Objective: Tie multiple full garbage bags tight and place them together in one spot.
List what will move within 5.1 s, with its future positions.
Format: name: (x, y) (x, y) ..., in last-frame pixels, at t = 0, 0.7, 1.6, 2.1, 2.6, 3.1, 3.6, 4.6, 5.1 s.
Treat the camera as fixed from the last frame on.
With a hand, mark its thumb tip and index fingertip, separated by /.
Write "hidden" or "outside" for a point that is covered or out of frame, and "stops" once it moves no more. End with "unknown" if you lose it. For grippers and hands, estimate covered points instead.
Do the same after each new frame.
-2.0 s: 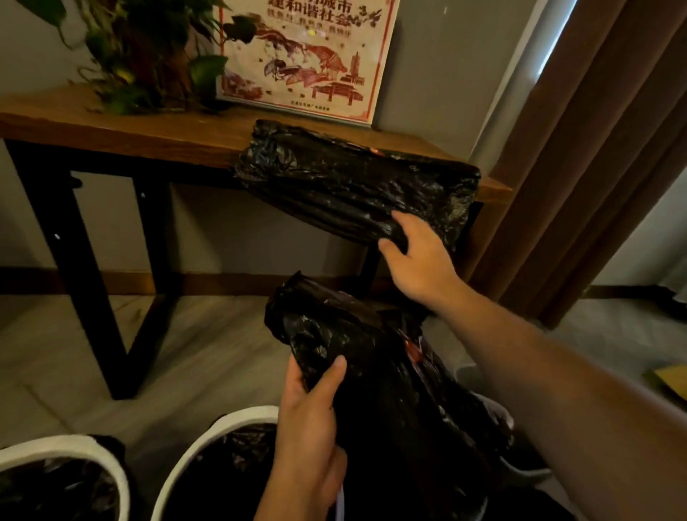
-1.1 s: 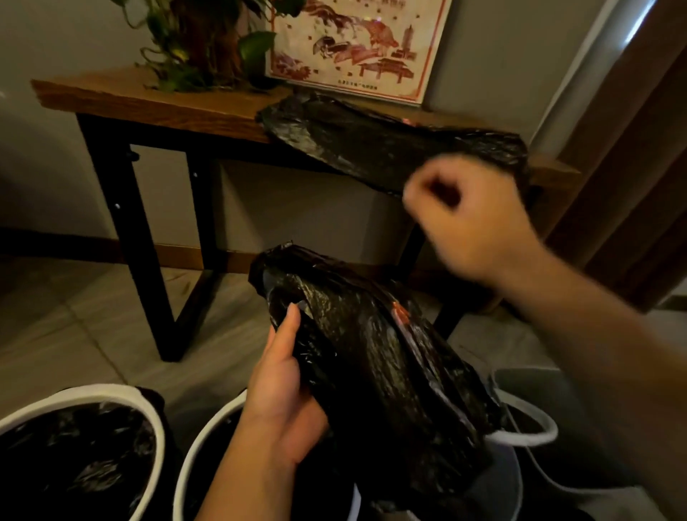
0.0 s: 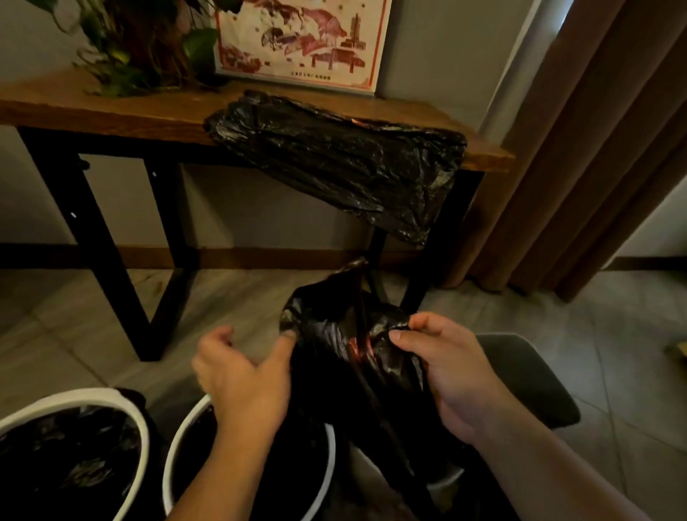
black drawstring garbage bag: (365, 371) (391, 422) (421, 387) (427, 350) (421, 361) (413, 377) (395, 402) stops
left hand: (295, 327)/(247, 325) (351, 372)/(367, 359) (375, 364)/(437, 313) (306, 344)/(332, 316) (287, 328)/(304, 299) (261, 369)/(268, 307) (286, 391)/(284, 355) (257, 424)/(271, 380) (255, 401)/(280, 398)
right hand: (389, 343)/(395, 339) (432, 364)/(435, 325) (471, 349)/(474, 325) (561, 333)/(522, 335) (597, 345)/(564, 342) (579, 365)/(550, 377) (513, 343)/(492, 327) (513, 374)/(495, 366) (501, 355)/(525, 384)

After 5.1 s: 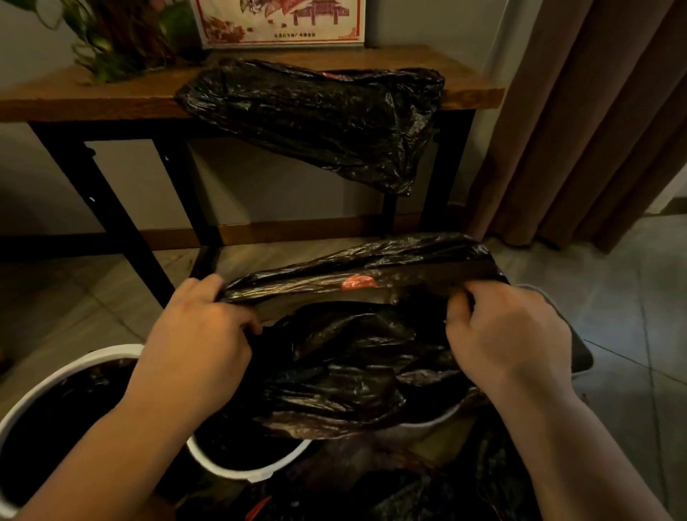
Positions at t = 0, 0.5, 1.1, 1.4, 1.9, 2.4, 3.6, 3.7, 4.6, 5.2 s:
black drawstring garbage bag: (349, 338) (354, 355) (337, 364) (341, 358) (344, 369) (332, 410) (413, 383) (420, 373) (420, 360) (414, 379)
white bin rim ring: (458, 332) (458, 332) (458, 332) (458, 332) (458, 332) (458, 332) (424, 315) (419, 312) (417, 315) (420, 335)
left hand: (226, 338)/(248, 335) (251, 361)/(267, 324) (278, 348)/(258, 317) (246, 345)/(254, 351) (247, 405)/(294, 360) (247, 428)/(253, 376) (385, 374)/(395, 351) (391, 360)/(401, 348) (388, 378)/(387, 351) (368, 395)/(371, 367)
right hand: (454, 288)/(468, 312) (461, 318)/(446, 296) (399, 339)/(396, 314) (425, 336)/(401, 356) (436, 364)/(430, 314) (449, 397)/(425, 381) (437, 349)/(434, 335) (435, 351)/(431, 335) (446, 363)/(441, 332) (438, 363)/(437, 335)

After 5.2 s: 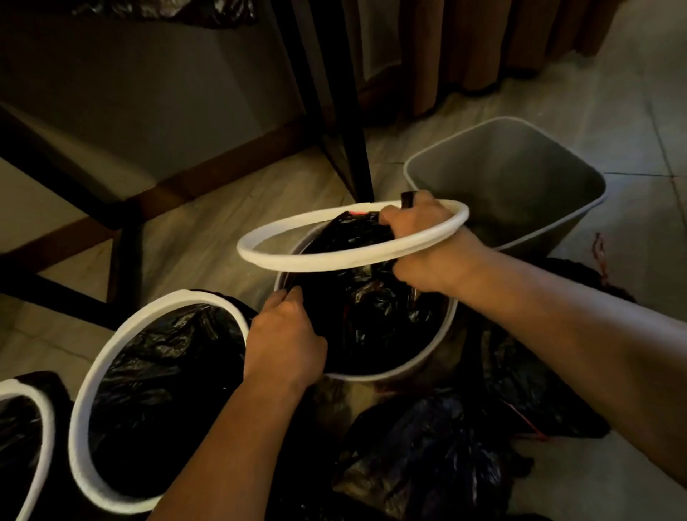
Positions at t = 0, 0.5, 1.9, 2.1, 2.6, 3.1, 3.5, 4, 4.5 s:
black drawstring garbage bag: (365, 295) (357, 291) (369, 313) (370, 312) (367, 308) (367, 300) (364, 307) stops
left hand: (308, 339)/(308, 301) (304, 348)/(276, 278) (343, 390)/(299, 349) (337, 396)/(298, 356) (332, 387)/(305, 348) (295, 282)/(295, 278) (272, 288)/(284, 280) (270, 303)/(273, 293) (292, 363)/(274, 288)
right hand: (390, 263)/(382, 227) (435, 278)/(408, 246) (474, 275)/(478, 254) (478, 294)/(471, 259) (478, 264)/(465, 254) (432, 233)/(425, 225) (429, 226)/(421, 227) (424, 234)/(416, 234) (454, 235)/(433, 251)

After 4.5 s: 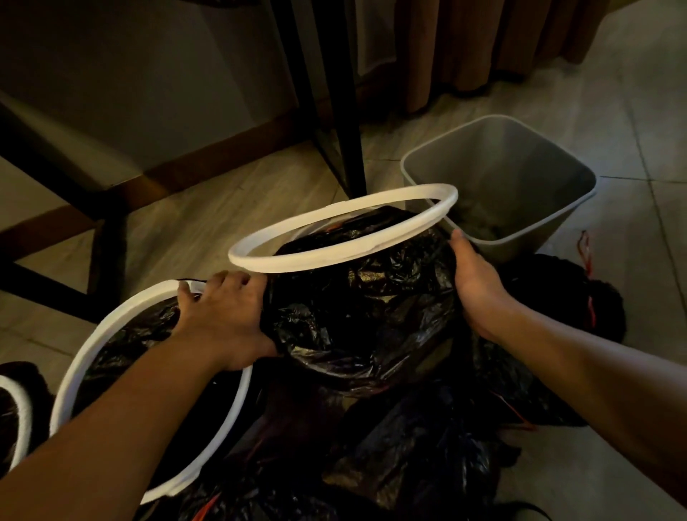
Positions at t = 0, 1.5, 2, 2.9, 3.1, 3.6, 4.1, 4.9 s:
white bin rim ring: (343, 228) (311, 104) (299, 113) (311, 140) (345, 234) (360, 292) (357, 293) (357, 297)
left hand: (285, 353)/(267, 277) (301, 213)/(303, 223) (308, 224)/(309, 233) (259, 284)/(206, 240) (168, 168)/(180, 133) (362, 356)/(317, 307) (360, 353)/(300, 308) (366, 361)/(320, 323)
right hand: (450, 225)/(427, 243) (373, 200)/(372, 201) (368, 202)/(365, 204) (436, 251)/(420, 235) (494, 242)/(477, 233) (420, 257)/(417, 223) (407, 298)/(407, 251) unknown

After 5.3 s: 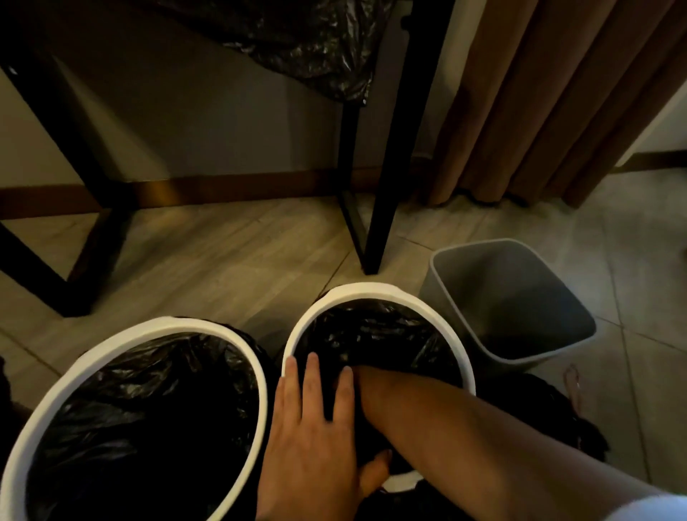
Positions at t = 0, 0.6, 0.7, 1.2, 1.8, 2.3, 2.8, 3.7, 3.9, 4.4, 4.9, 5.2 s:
black drawstring garbage bag: (295, 32) (295, 32) (295, 32) outside (310, 212) (385, 348) (471, 391) (500, 307) (529, 317) (591, 253) (583, 275) (591, 278)
left hand: (380, 476)/(337, 390) (242, 136)/(221, 133) (268, 110)/(246, 51) outside/(182, 18) (243, 217)/(287, 171) (379, 272)/(323, 237) (426, 295)/(441, 292) (392, 170)/(461, 194) (507, 227)/(562, 185) (524, 201)/(549, 160) (519, 259)/(510, 227) (527, 251)/(522, 246)

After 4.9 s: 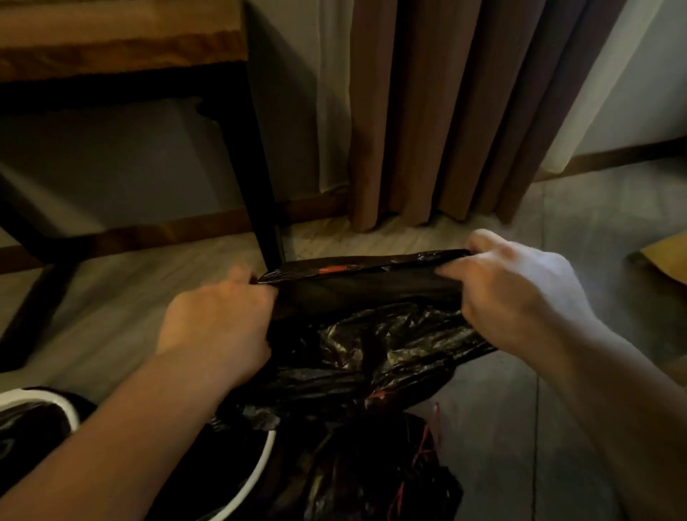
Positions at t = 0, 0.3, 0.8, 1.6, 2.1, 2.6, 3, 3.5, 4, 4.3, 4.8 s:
black drawstring garbage bag: (365, 333) (362, 340) (366, 367) (377, 390) (371, 387) (378, 382) (371, 391) (375, 382) (375, 365) (356, 373) (362, 353)
left hand: (270, 332)/(270, 300) (252, 332)/(257, 324) (252, 369)/(253, 344) (270, 398)/(272, 388) (263, 379)/(249, 384) (276, 403)/(279, 393) (278, 418)/(276, 382) (278, 387)/(280, 370) (287, 400)/(319, 374) (299, 379)/(310, 336) (346, 353)/(347, 348)
right hand: (458, 288)/(441, 285) (456, 273)/(441, 274) (471, 356)/(468, 356) (497, 381)/(489, 379) (473, 360)/(478, 374) (477, 359)/(482, 366) (472, 397)/(473, 401) (467, 388)/(465, 372) (462, 351)/(463, 350) (413, 344)/(397, 330) (369, 327)/(366, 312)

